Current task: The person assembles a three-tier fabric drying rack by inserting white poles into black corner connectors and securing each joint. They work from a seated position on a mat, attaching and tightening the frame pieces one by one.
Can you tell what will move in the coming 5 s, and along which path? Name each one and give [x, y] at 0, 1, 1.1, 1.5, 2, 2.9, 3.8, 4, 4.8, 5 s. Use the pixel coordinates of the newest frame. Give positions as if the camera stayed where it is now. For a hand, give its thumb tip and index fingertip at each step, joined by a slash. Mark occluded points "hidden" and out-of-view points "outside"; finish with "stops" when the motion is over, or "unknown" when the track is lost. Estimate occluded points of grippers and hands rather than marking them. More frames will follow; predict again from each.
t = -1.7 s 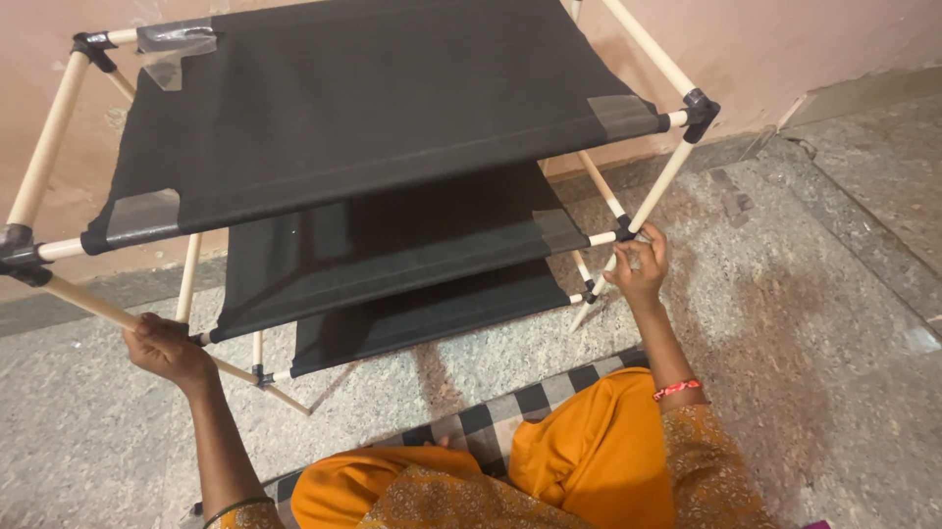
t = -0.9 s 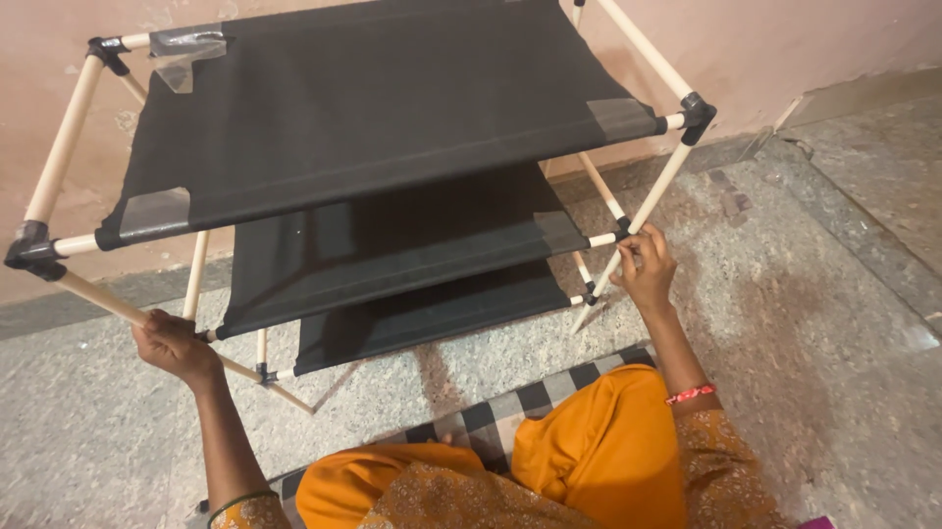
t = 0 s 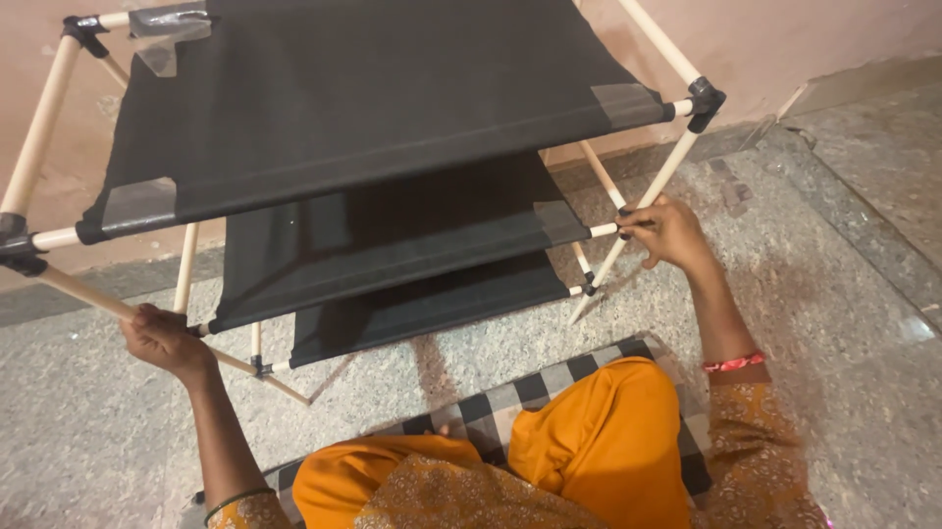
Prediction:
three-tier black fabric rack: [383, 173] [396, 174] [400, 176] [396, 171] [405, 174] [419, 169] [422, 162] stops
left hand: [135, 321]/[161, 316] [135, 317]/[165, 320] [135, 315]/[167, 319] [135, 317]/[166, 316] [136, 328]/[175, 326] [152, 316]/[190, 319] [359, 260]/[346, 226] [280, 238]/[223, 213] [426, 229]/[413, 191] [314, 212]/[274, 184]
right hand: [625, 233]/[621, 220] [624, 237]/[621, 221] [627, 236]/[624, 224] [624, 238]/[669, 204] [634, 202]/[620, 209] [641, 206]/[630, 211] [639, 202]/[626, 204] stops

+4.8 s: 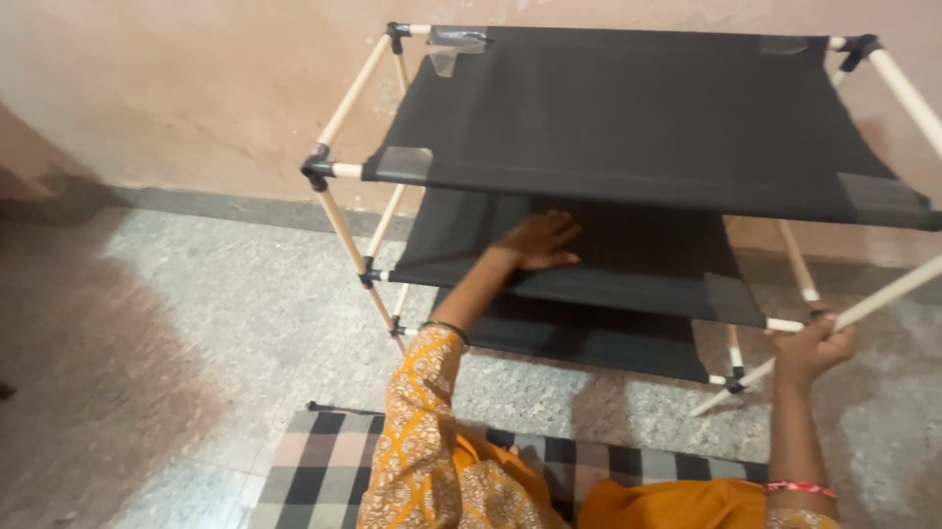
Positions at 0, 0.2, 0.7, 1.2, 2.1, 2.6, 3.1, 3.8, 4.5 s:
left hand: [576, 261]/[576, 224] [484, 214]/[462, 182] [392, 270]/[392, 250] [374, 259]/[371, 245] [373, 266]/[371, 249] [372, 265]/[365, 251] [364, 275]/[373, 274] stops
right hand: [834, 309]/[820, 309] [833, 311]/[820, 309] [836, 309]/[822, 309] [844, 311]/[837, 306] [834, 324]/[843, 297] [858, 330]/[855, 309] [816, 331]/[865, 305] [816, 330]/[862, 311] [814, 331]/[856, 308]

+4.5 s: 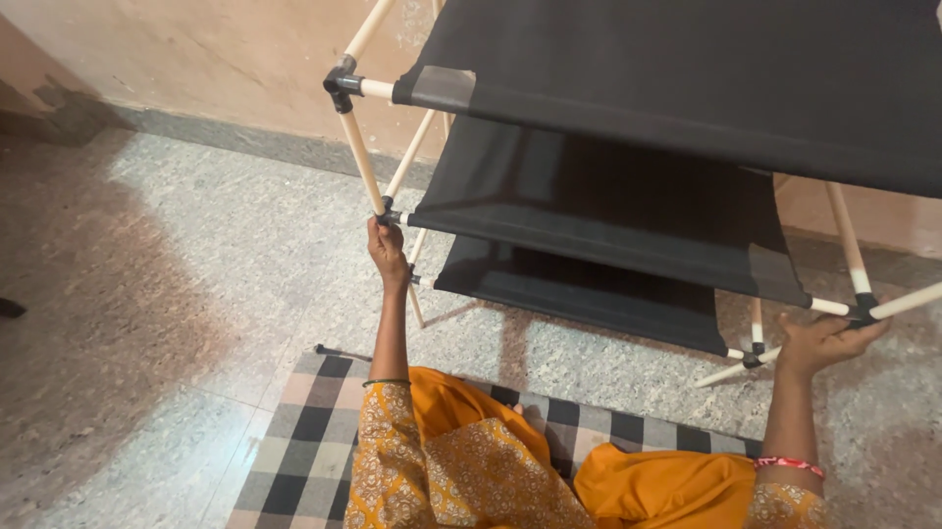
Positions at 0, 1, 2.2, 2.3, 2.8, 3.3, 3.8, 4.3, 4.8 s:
left hand: [382, 226]/[393, 224] [371, 232]/[381, 230] [368, 232]/[381, 230] [372, 230]/[385, 228] [397, 209]/[378, 189] [392, 218]/[386, 197] [390, 207]/[370, 192] [691, 240]/[729, 198] outside
right hand: [843, 319]/[893, 300] [839, 325]/[839, 316] [868, 335]/[833, 327] [861, 331]/[834, 318] [843, 300]/[830, 290] [844, 306]/[854, 285] [838, 301]/[846, 282] outside outside

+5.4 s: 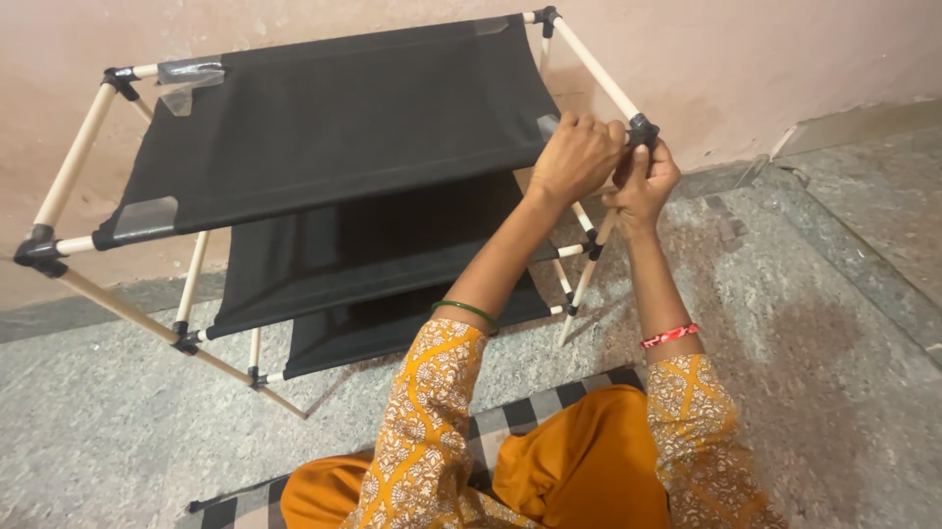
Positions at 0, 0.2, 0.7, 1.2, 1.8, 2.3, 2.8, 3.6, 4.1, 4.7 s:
three-tier black fabric rack: [361, 194] [359, 197] [360, 202] [348, 198] [348, 202] [350, 201] [344, 202] stops
left hand: [616, 145]/[601, 143] [625, 149]/[593, 151] [597, 151]/[592, 122] [640, 85]/[634, 117] [630, 93]/[639, 103] [631, 90]/[644, 95] [609, 84]/[625, 91] [603, 77]/[613, 90] [610, 79]/[616, 86] [606, 72]/[610, 83]
right hand: [640, 142]/[625, 144] [640, 143]/[625, 148] [633, 145]/[626, 142] [633, 145]/[624, 138] [635, 143]/[628, 135] [623, 139]/[630, 141] [623, 148]/[626, 139] [610, 157]/[646, 132] [613, 130]/[638, 104] [617, 118]/[640, 106]

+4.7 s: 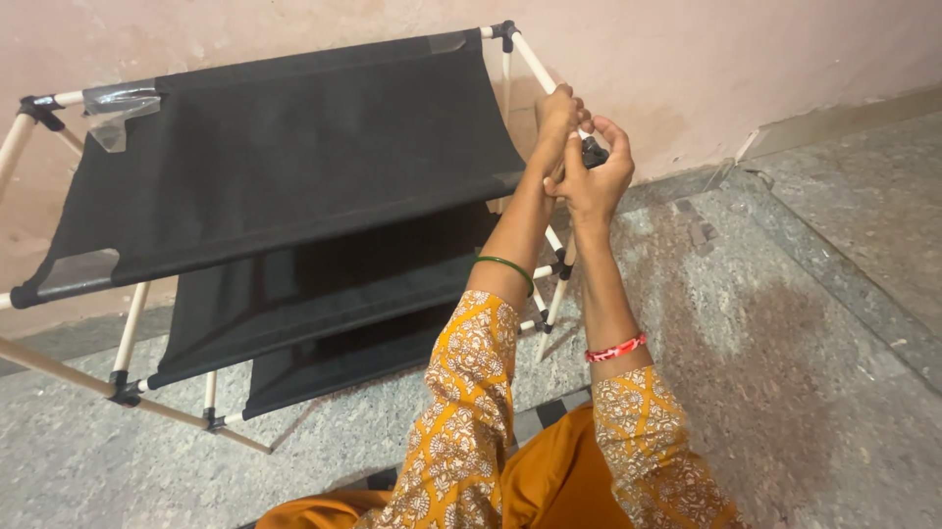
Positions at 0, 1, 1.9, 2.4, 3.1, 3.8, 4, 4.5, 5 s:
black corner connector: [592, 153] [609, 191] [602, 153] [597, 153] [593, 151] [601, 152] [599, 151] [597, 162] [592, 159]
left hand: [565, 85]/[570, 96] [554, 77]/[559, 86] [616, 168]/[602, 121] [615, 166]/[605, 126] [626, 146]/[602, 145] [609, 145]/[599, 148] [613, 152]/[602, 143] [610, 184]/[594, 152] [600, 178]/[603, 132]
right hand: [574, 135]/[597, 122] [593, 153]/[605, 143] [605, 166]/[594, 158] [589, 167]/[589, 160] [556, 187]/[587, 166] [560, 189]/[573, 182] [573, 185]/[568, 187] [573, 185]/[574, 177] [572, 186]/[574, 176]

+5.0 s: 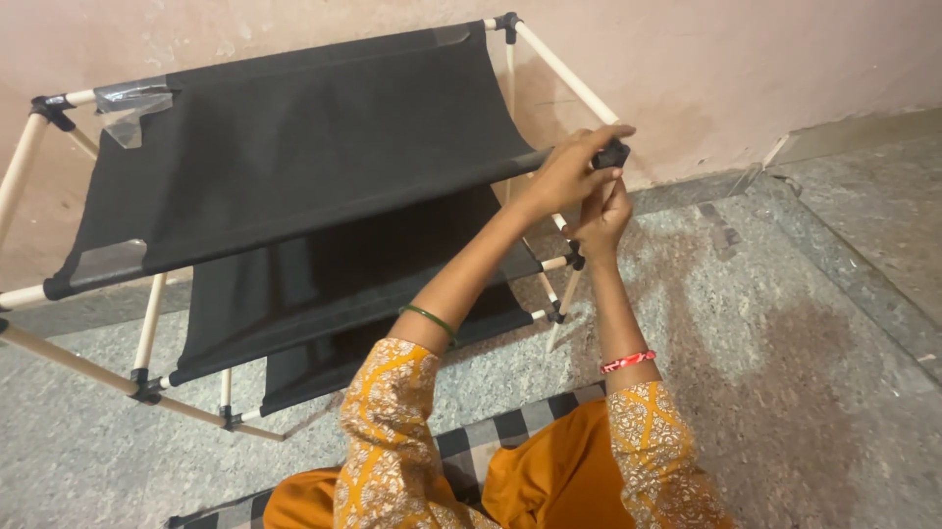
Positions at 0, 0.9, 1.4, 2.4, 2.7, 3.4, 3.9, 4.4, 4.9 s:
three-tier black fabric rack: [321, 217] [311, 219] [320, 220] [344, 225] [336, 223] stops
black corner connector: [611, 154] [631, 160] [617, 141] [470, 266] [465, 291] [483, 315] [480, 328] [482, 352] [486, 363]
left hand: [619, 174]/[623, 127] [634, 172]/[622, 158] [633, 149]/[628, 136] [475, 278]/[484, 269] [473, 304]/[473, 290] [472, 329]/[466, 313] [472, 348]/[460, 329] [478, 368]/[469, 351] [476, 371]/[474, 353]
right hand: [590, 182]/[592, 171] [598, 182]/[597, 173] [597, 184]/[595, 178] [602, 186]/[599, 180] [577, 245]/[610, 214] [494, 332]/[498, 304] [482, 353]/[488, 322] [486, 383]/[488, 353] [493, 381]/[499, 355]

